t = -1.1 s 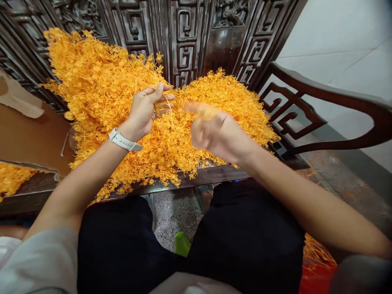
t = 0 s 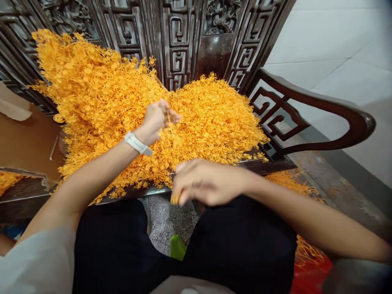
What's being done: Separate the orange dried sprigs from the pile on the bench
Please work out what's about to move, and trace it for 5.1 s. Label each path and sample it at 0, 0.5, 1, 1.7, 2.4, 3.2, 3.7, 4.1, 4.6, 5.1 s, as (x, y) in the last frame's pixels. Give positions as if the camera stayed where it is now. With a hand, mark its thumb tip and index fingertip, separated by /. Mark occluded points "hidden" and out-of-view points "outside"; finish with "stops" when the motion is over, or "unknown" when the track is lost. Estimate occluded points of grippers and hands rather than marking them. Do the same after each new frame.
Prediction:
orange sprig with thin stem: (168, 116) (173, 119) (180, 129) (176, 116) (154, 106) (150, 97) (157, 80) (168, 96) (150, 78) (149, 92)
left hand: (169, 98)/(169, 107) (175, 101)/(178, 107) (180, 113)/(178, 117) (177, 96)/(177, 107) (153, 74)/(153, 87) (133, 64)/(143, 81) (155, 69)/(159, 77) (168, 81)/(167, 89) (144, 65)/(150, 74) (149, 66)/(154, 79)
right hand: (176, 198)/(182, 204) (192, 127)/(194, 118) (173, 168)/(175, 177) (175, 133)/(184, 140) (168, 206)/(168, 215) (168, 194)/(168, 199) (185, 111)/(177, 127) (168, 143)/(179, 149) (191, 110)/(184, 111) (173, 234)/(174, 243)

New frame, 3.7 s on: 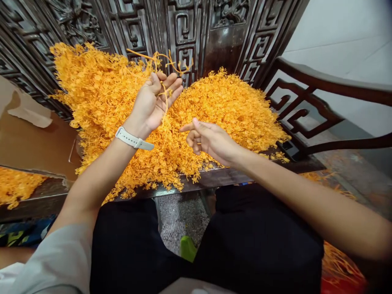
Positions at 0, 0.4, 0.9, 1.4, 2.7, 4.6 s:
orange sprig with thin stem: (162, 82) (174, 96) (155, 80) (155, 94) (189, 109) hidden
left hand: (160, 70)/(164, 78) (173, 81)/(173, 89) (148, 67)/(155, 76) (153, 68)/(159, 81) (193, 123)/(192, 138) (173, 112)/(174, 106)
right hand: (192, 112)/(184, 129) (174, 147)/(186, 152) (198, 111)/(191, 112) (181, 241)/(183, 251) (211, 121)/(216, 132) unknown

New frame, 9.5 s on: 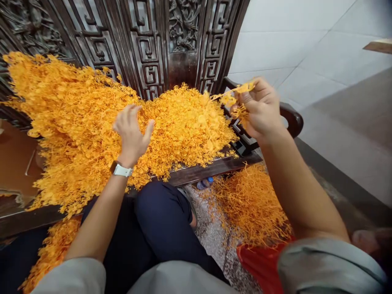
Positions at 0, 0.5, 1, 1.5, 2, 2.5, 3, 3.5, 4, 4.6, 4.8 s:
long branching orange sprig: (217, 105) (186, 129) (177, 129) (160, 147) (139, 169) (136, 172) (151, 164) (149, 153) (152, 161) (146, 156) (145, 157)
left hand: (153, 123)/(140, 107) (156, 127)/(152, 134) (136, 141)/(135, 153) (156, 150)/(139, 119) (147, 148)/(145, 152) (144, 150)/(145, 156) (155, 142)/(152, 150) (149, 127)/(149, 136) (142, 124)/(144, 144) (148, 127)/(147, 141) (153, 133)/(147, 141)
right hand: (238, 88)/(244, 94) (213, 116)/(220, 121) (194, 111)/(203, 118) (154, 135)/(161, 141) (144, 140)/(150, 145) (137, 134)/(147, 145) (149, 124)/(153, 140) (147, 123)/(152, 139) (153, 118)/(156, 137) (158, 116)/(165, 132) (180, 96)/(170, 111)

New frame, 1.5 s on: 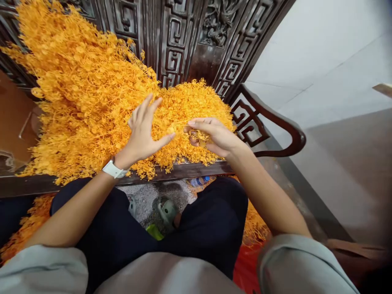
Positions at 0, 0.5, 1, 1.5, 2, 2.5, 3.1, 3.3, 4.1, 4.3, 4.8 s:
long branching orange sprig: (187, 135) (155, 153) (151, 156) (166, 150) (166, 140) (168, 148) (163, 142) (161, 143) (165, 146) (164, 147) (165, 152)
left hand: (177, 138)/(165, 102) (166, 134)/(161, 138) (162, 136)/(160, 142) (174, 130)/(169, 137) (172, 112)/(168, 122) (165, 108)/(163, 130) (171, 113)/(165, 126) (175, 120)/(165, 127) (179, 135)/(172, 140) (177, 133)/(170, 140) (177, 145)/(171, 147)
right hand: (187, 121)/(188, 129) (167, 124)/(168, 132) (161, 117)/(165, 131) (175, 109)/(171, 127) (173, 108)/(172, 126) (180, 104)/(175, 125) (185, 103)/(185, 122) (207, 88)/(190, 102) (167, 120)/(171, 131) (166, 120)/(169, 131) (161, 131)/(171, 139)

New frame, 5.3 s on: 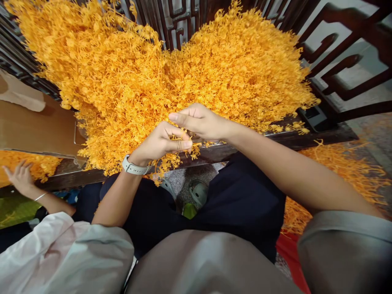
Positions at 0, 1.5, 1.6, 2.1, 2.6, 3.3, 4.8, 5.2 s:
long branching orange sprig: (178, 145) (173, 138) (173, 139) (171, 140) (152, 128) (154, 125) (169, 123) (173, 120)
left hand: (197, 145)/(190, 152) (164, 102)/(176, 105) (162, 102)/(173, 103) (171, 114)/(164, 112) (147, 106)/(144, 103) (141, 109)/(140, 94) (177, 112)/(175, 115) (183, 108)/(175, 116)

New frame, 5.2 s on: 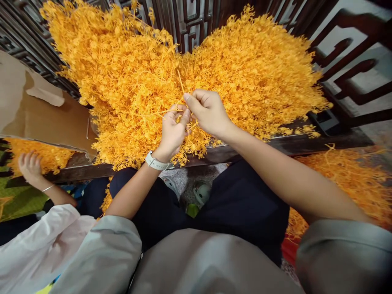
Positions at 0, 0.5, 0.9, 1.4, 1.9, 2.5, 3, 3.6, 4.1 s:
long branching orange sprig: (186, 116) (187, 124) (174, 113) (190, 117) (187, 118) (178, 115) (182, 110) (171, 115) (177, 119)
left hand: (196, 105)/(188, 113) (193, 121)/(184, 118) (177, 101)/(171, 104) (197, 103)/(190, 112) (196, 111)/(188, 119) (178, 107)/(173, 116) (183, 103)/(181, 115) (176, 109)/(169, 120) (176, 115)/(169, 120)
right hand: (180, 89)/(194, 108) (180, 90)/(195, 107) (222, 43)/(229, 76) (188, 73)/(199, 99) (179, 88)/(197, 109) (261, 16)/(268, 47) (194, 95)/(202, 102) (255, 17)/(242, 71) outside/(272, 49)

